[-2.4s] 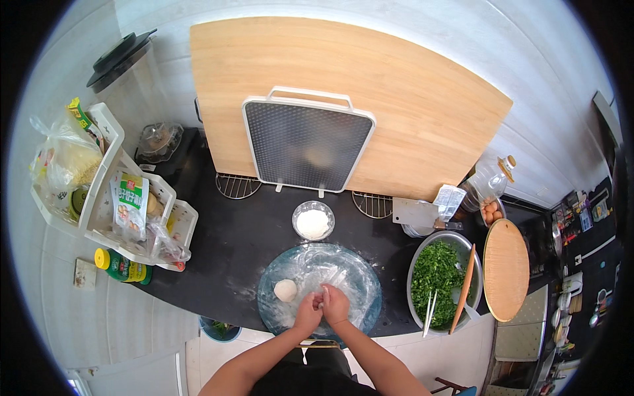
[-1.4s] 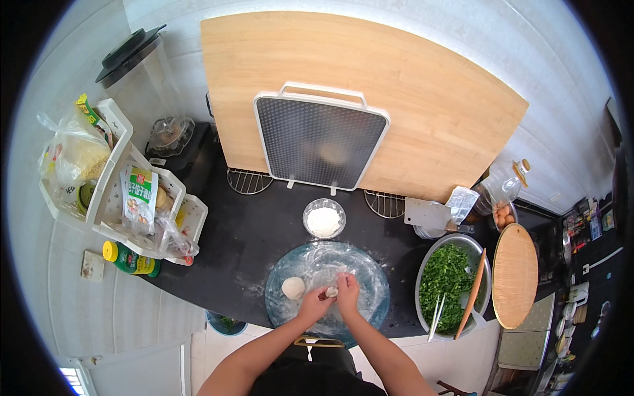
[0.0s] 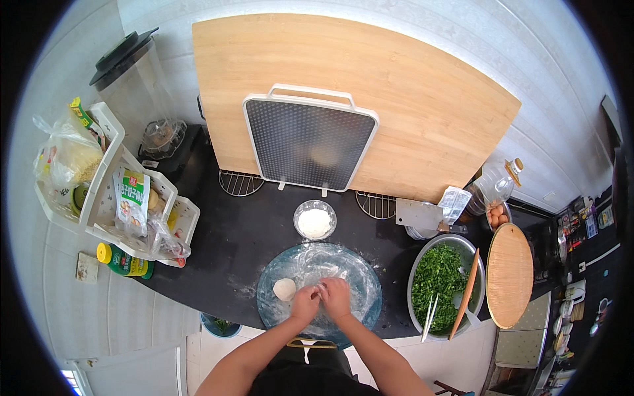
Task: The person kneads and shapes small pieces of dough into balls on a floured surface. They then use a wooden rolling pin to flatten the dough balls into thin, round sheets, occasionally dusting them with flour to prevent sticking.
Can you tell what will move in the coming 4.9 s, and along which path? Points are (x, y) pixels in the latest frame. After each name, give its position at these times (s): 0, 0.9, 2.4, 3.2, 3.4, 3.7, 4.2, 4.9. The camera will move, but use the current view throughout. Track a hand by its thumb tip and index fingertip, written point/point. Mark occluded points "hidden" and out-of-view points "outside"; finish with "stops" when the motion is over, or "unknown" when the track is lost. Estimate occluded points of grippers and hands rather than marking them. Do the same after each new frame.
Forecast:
white dough piece: (320, 291) hidden (332, 300) hidden hidden hidden hidden (355, 304)
left hand: (317, 293)/(319, 290) (283, 288)/(276, 276) (283, 268)/(278, 255) (311, 315)/(314, 291) (312, 315)/(315, 290) (301, 311)/(302, 287) (301, 308)/(296, 281) (320, 300)/(316, 273)
right hand: (320, 286)/(323, 279) (320, 299)/(318, 276) (343, 290)/(355, 273) (317, 308)/(321, 286) (312, 309)/(319, 286) (332, 296)/(337, 277) (333, 305)/(336, 286) (350, 300)/(360, 292)

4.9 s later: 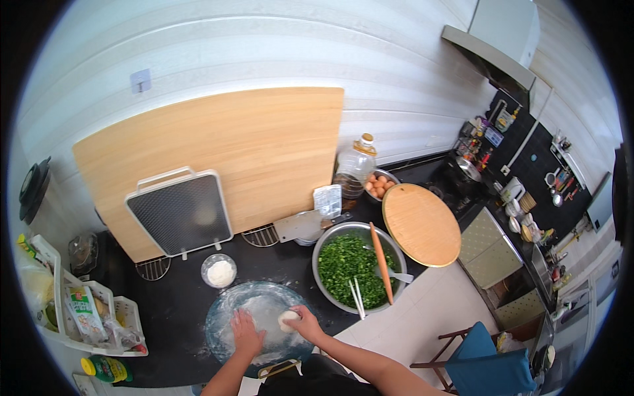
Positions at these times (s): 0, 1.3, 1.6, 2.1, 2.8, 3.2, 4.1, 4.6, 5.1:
white dough piece: (288, 321) (417, 239) stops
wooden rolling pin: (382, 263) (376, 263) (382, 258) (280, 323) (264, 319) (260, 316) (257, 329) (251, 337) (251, 339)
left hand: (264, 333)/(247, 313) (267, 320)/(253, 308) (272, 324)/(260, 309) (240, 330)/(221, 316) (248, 325)/(227, 311) (243, 321)/(221, 306) (240, 336)/(218, 321) (238, 348)/(214, 333) (237, 349)/(214, 334)
right hand: (284, 320)/(290, 310) (372, 261)/(382, 257) (375, 255)/(382, 254) (283, 328)/(277, 318) (270, 313)/(270, 293) (267, 305)/(269, 285) (268, 317)/(266, 296) (265, 326)/(259, 306) (267, 329)/(261, 310)

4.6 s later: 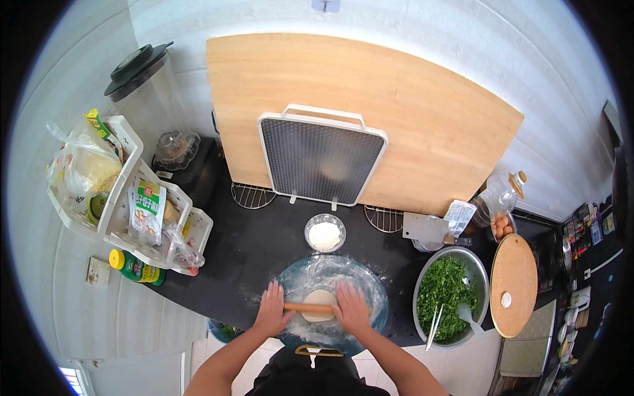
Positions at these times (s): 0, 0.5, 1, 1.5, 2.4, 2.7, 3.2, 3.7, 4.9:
white dough piece: (319, 306) (317, 307) (314, 309) (313, 304) (346, 278) (311, 302) (318, 311) (318, 311) (313, 301)
wooden rolling pin: (314, 308) (313, 310) (309, 318) (309, 313) (300, 327) (295, 329) (315, 308) (315, 311) (315, 280)
left hand: (294, 311)/(279, 286) (292, 312)/(279, 287) (289, 327)/(275, 302) (282, 314)/(283, 302) (270, 319)/(274, 315) (266, 322)/(270, 317) (299, 301)/(294, 279) (295, 304)/(287, 280) (294, 266)/(278, 245)
right hand: (334, 305)/(341, 284) (334, 309)/(341, 289) (331, 319)/(338, 298) (327, 315)/(338, 294) (337, 284)/(355, 268) (310, 309)/(306, 290) (335, 307)/(343, 288) (335, 314)/(343, 293) (345, 268)/(360, 250)

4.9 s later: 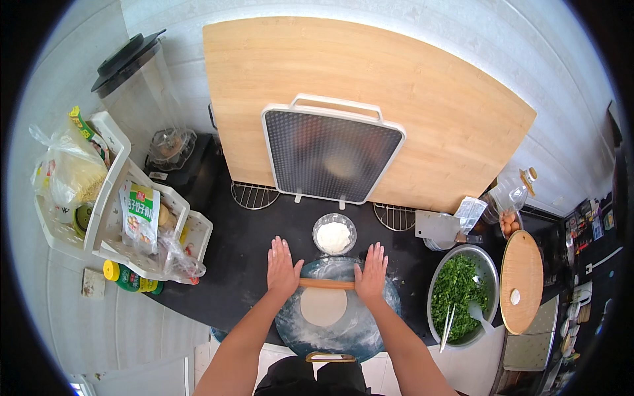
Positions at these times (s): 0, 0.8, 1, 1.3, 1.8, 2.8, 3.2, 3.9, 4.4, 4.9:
white dough piece: (323, 305) (339, 312) (337, 314) (335, 311) (334, 308) (332, 308) stops
wooden rolling pin: (325, 284) (328, 330) (332, 319) (332, 298) (334, 294) (337, 312) (321, 290) (332, 307) (338, 318) (328, 317)
left hand: (303, 270)/(285, 248) (302, 329)/(308, 320) (310, 309)/(302, 289) (311, 286)/(296, 263) (311, 280)/(293, 259) (316, 307)/(298, 285) (296, 277)/(275, 260) (309, 303)/(287, 285) (318, 318)/(296, 297) (302, 319)/(282, 299)
right hand: (356, 271)/(371, 251) (359, 318)/(368, 308) (351, 318)/(359, 298) (357, 292)/(369, 274) (360, 288)/(372, 269) (366, 309)/(375, 290) (347, 277)/(360, 256) (361, 300)/(372, 279) (367, 319)/(376, 300) (354, 312)/(362, 291)

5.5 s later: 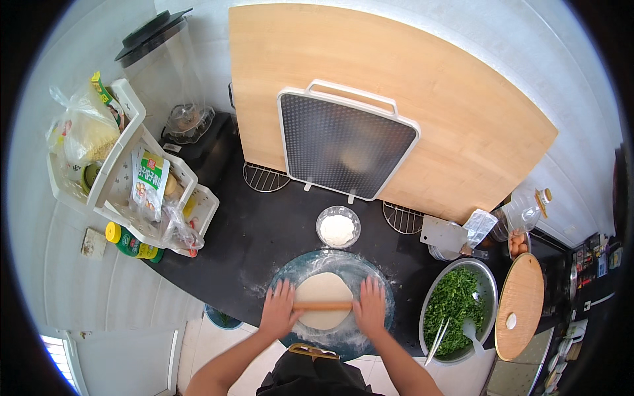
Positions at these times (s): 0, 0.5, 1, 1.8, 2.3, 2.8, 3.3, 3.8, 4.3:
white dough piece: (323, 301) (320, 301) (359, 274) (333, 292) stops
wooden rolling pin: (321, 306) (317, 321) (315, 326) (312, 327) (303, 328) (299, 330) (283, 336) (293, 333) (329, 281)
left hand: (302, 308)/(291, 286) (292, 323)/(296, 313) (286, 327)/(290, 319) (282, 329)/(286, 321) (274, 330)/(275, 323) (274, 330)/(278, 323) (254, 338)/(256, 331) (266, 333)/(269, 325) (312, 271)/(300, 249)
right hand: (353, 301)/(364, 282) (334, 288)/(341, 284) (337, 291)/(339, 283) (341, 241)/(342, 232) (338, 252)/(337, 248) (347, 280)/(342, 271) (316, 314)/(313, 293) (317, 311)/(313, 291) (355, 269)/(372, 252)

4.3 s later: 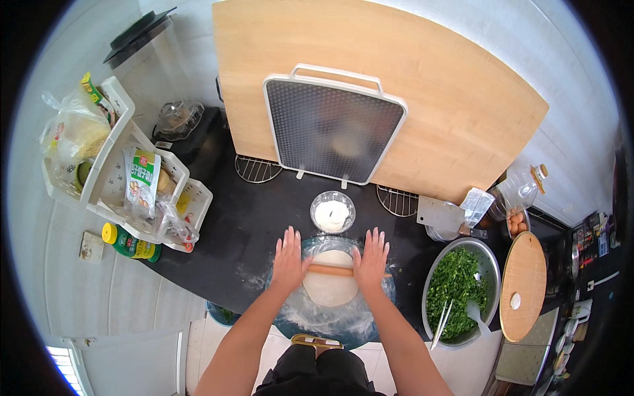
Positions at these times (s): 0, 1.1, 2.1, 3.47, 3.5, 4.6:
wooden rolling pin: (328, 269) (331, 284) (331, 255) (336, 315) (335, 317) (323, 289)
left hand: (310, 260)/(297, 238) (314, 274)/(300, 250) (306, 237)/(291, 214) (314, 318)/(302, 294) (313, 321)/(300, 297) (302, 292)/(287, 269)
right hand: (353, 255)/(369, 237) (358, 280)/(373, 259) (362, 237)/(377, 218) (364, 317)/(374, 296) (363, 317)/(371, 296) (351, 268)/(363, 244)

